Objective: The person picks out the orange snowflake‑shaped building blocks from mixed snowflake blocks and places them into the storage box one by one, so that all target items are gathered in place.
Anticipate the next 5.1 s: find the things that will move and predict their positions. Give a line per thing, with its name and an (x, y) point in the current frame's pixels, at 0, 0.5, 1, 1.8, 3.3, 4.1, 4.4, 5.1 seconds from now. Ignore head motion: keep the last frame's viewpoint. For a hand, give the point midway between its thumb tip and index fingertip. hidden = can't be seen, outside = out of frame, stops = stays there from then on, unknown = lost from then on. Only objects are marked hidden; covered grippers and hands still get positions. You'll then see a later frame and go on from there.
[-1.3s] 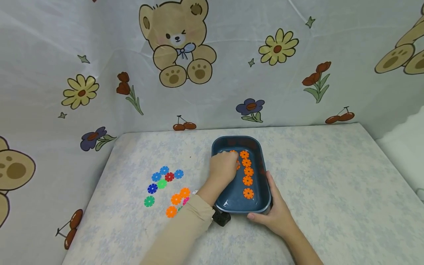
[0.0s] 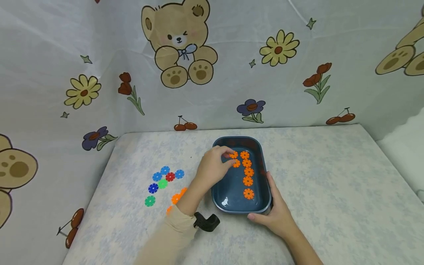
orange snowflake block: (176, 199) (176, 199) (177, 198) (177, 193) (237, 174) stops
left hand: (236, 158) (190, 183) (180, 201) (181, 195) (241, 173) stops

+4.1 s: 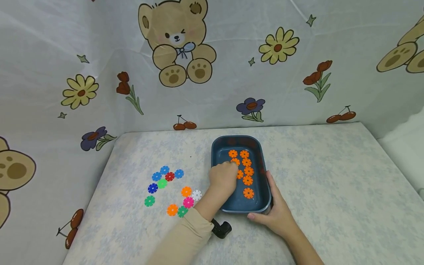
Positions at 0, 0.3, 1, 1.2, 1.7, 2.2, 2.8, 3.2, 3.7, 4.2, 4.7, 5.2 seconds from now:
orange snowflake block: (186, 191) (186, 191) (186, 191) (186, 191) (186, 191) (186, 192) (188, 194) (188, 193) (209, 177) (237, 179) stops
left hand: (237, 175) (240, 177) (238, 174) (230, 167) (187, 185) (188, 195) (190, 196) (191, 195) (212, 179) (242, 179) (239, 185) (240, 185)

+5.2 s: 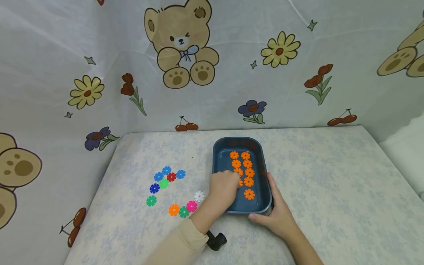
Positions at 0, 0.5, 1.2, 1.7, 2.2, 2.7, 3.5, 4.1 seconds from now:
orange snowflake block: (174, 210) (174, 209) (175, 209) (175, 205) (213, 193) (234, 190) (237, 193) (237, 194)
left hand: (241, 186) (203, 185) (179, 212) (183, 208) (218, 196) (242, 194) stops

